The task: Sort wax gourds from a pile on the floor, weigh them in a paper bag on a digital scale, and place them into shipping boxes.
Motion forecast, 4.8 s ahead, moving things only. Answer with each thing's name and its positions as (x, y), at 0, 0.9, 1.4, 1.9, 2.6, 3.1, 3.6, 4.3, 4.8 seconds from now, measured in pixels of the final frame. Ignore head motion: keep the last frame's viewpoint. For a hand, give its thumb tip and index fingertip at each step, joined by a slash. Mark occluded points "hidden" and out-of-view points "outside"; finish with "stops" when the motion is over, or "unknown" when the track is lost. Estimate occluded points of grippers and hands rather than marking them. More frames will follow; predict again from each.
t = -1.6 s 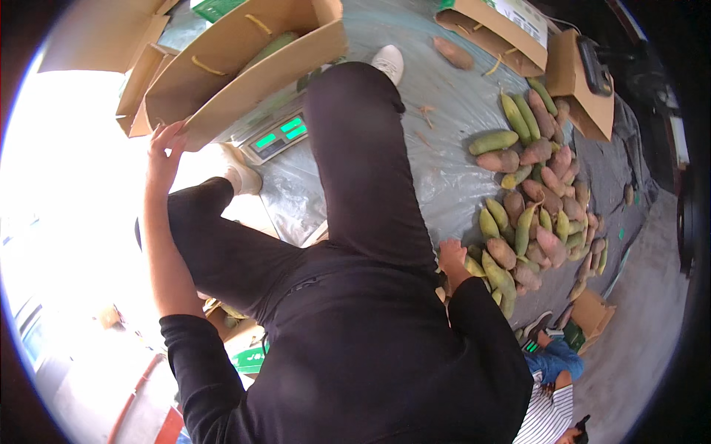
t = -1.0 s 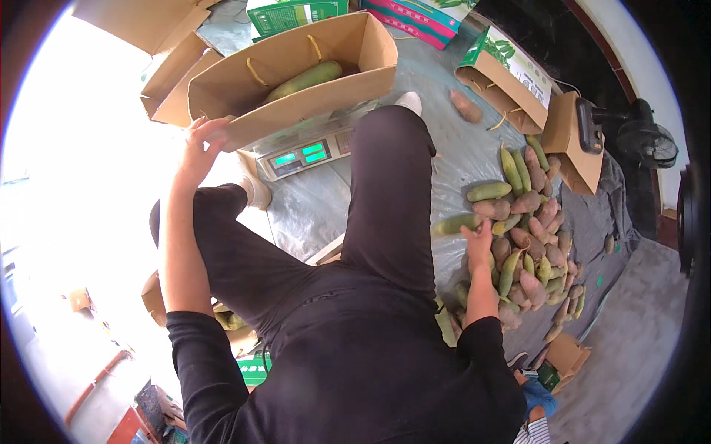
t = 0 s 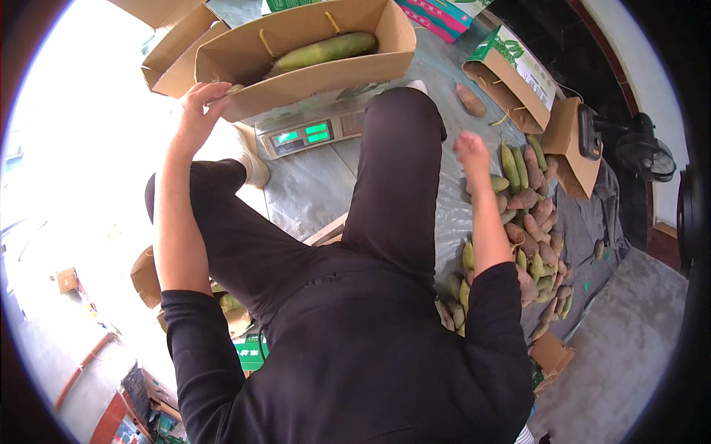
long yellow-green gourd: hidden hidden hidden hidden hidden (481, 150) (314, 24) (332, 61) (332, 61)
left hand: (226, 100)/(229, 86) (215, 97)/(215, 85) (210, 85)/(208, 76) (212, 84)/(211, 77) (215, 87)/(212, 77) (224, 99)/(220, 82) (225, 100)/(222, 83) (218, 96)/(215, 80) (215, 97)/(213, 80)
right hand: (457, 140)/(459, 136) (416, 234)/(418, 230) (408, 246)/(410, 242) (405, 250)/(406, 246) (432, 246)/(430, 241) (509, 157)/(507, 151) outside (436, 166)/(433, 164) (416, 190)/(407, 192)

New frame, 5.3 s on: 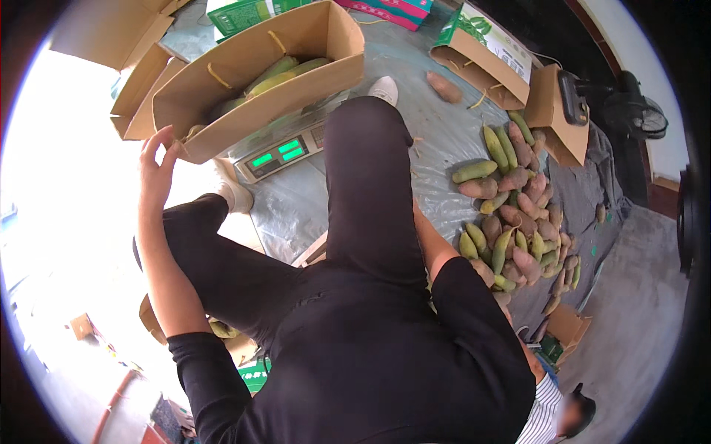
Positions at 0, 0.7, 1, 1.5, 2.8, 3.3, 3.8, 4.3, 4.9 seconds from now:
cardboard gift box with yellow handles: (261, 80) (274, 73) (272, 79) stops
small reddish-brown gourd: (443, 87) (443, 87) (443, 87) (443, 87) (446, 95) (437, 101) outside (244, 81) (244, 81)
right hand: (392, 197)/(389, 197) (413, 136)/(409, 132) (410, 88)/(407, 85) (387, 82)/(384, 79) (443, 108)/(461, 94) (433, 102)/(446, 99) (397, 21)/outside (260, 50)/(253, 18) (352, 15)/(349, 2)

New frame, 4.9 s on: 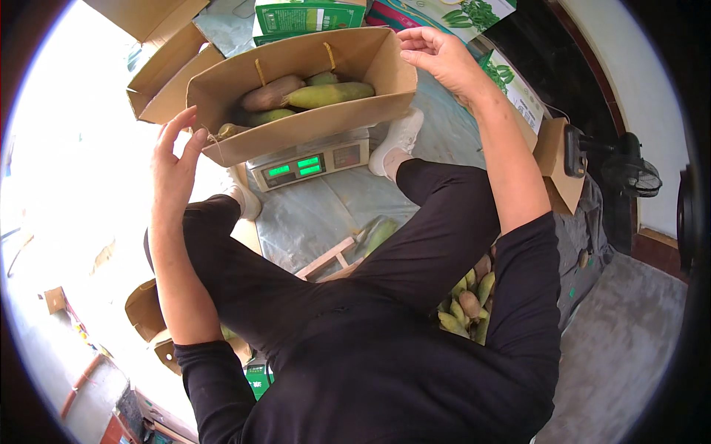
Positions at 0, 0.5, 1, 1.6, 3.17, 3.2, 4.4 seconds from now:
cardboard gift box with yellow handles: (302, 98) (302, 98) (299, 91) (294, 94) (160, 249) (160, 245) (131, 253)
left hand: (201, 132)/(195, 110) (193, 131)/(187, 113) (187, 131)/(174, 113) (193, 128)/(189, 138) (119, 291)/(119, 293) (118, 286)/(117, 287) (175, 257)/(171, 257)
right hand: (403, 54)/(400, 38) (408, 64)/(411, 44) (397, 79)/(401, 73) (400, 73)/(402, 74) (222, 169)/(229, 168) (233, 165)/(239, 165) (314, 184)/(313, 173)

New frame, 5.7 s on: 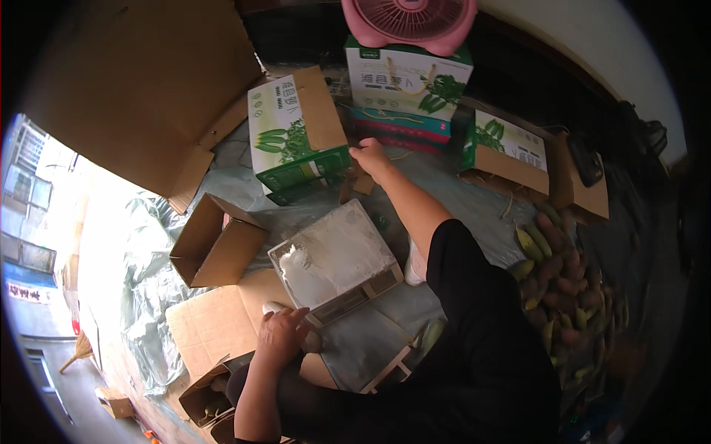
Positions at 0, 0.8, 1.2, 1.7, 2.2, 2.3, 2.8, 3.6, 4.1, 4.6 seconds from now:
green and white cardboard gift box: (298, 128) (290, 175) (331, 199) (317, 244) (313, 246) (312, 246) (310, 246) (276, 245) (294, 251) (306, 250)
green gourd with yellow tip: (432, 335) (432, 335) (432, 335) (432, 335) (432, 335) (432, 335) (432, 335) (432, 335) (430, 337) (468, 276)
left hand: (309, 327)/(304, 313) (302, 322)/(298, 308) (287, 311)/(283, 299) (287, 314)/(275, 291) (291, 319)/(292, 305) (286, 319)/(289, 309) (282, 326)/(285, 312) (266, 320)/(268, 303) (285, 325)/(288, 310) (289, 324)/(295, 309)
right hand: (345, 152)/(355, 145) (307, 186)/(302, 185) (342, 243)/(339, 234) (383, 268)/(380, 260) (385, 255)/(375, 248) (392, 246)/(381, 234) (455, 274)/(451, 267) (435, 333)/(439, 324) (426, 335)/(440, 325) (471, 279)/(485, 259)

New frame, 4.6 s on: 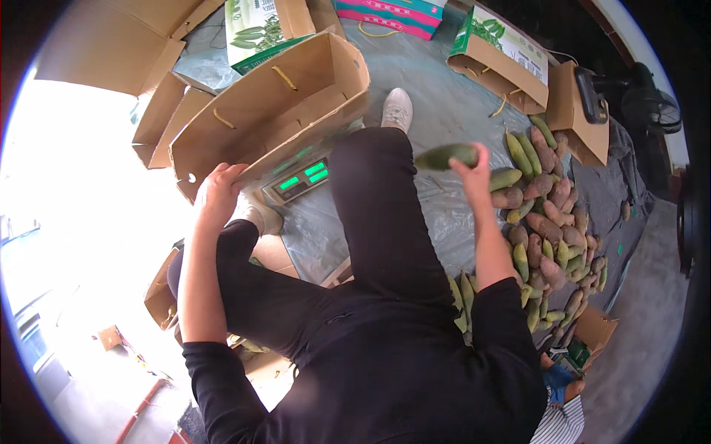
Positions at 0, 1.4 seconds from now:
green gourd with yellow tip: (448, 158) (336, 106)
right hand: (451, 162)/(469, 145) (390, 57)/(387, 44)

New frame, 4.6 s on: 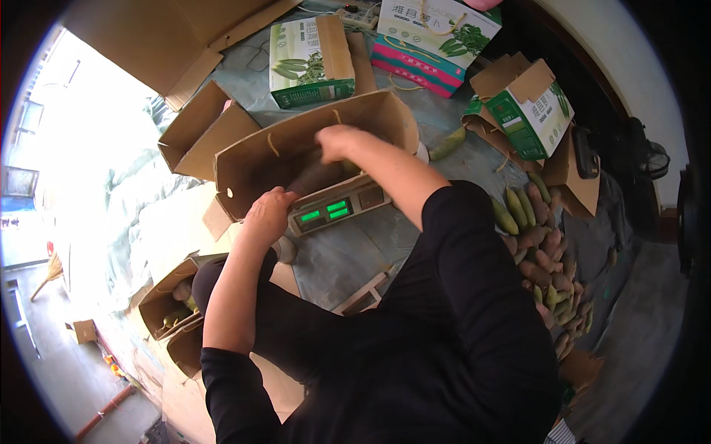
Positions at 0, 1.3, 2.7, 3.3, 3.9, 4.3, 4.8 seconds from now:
plump brown gourd: (471, 285) (471, 285) (471, 285) (467, 276) (481, 239) (493, 203) (391, 116)
left hand: (283, 208)/(297, 200) (284, 212)/(297, 201) (288, 211)/(293, 184) (291, 210)/(291, 190) (294, 207)/(294, 199) stops
right hand: (328, 162)/(324, 146) (359, 156)/(356, 146) (428, 285)/(429, 284) (453, 285)/(464, 266) (453, 280)/(465, 263) (483, 212)/(506, 190) (401, 124)/(410, 73)

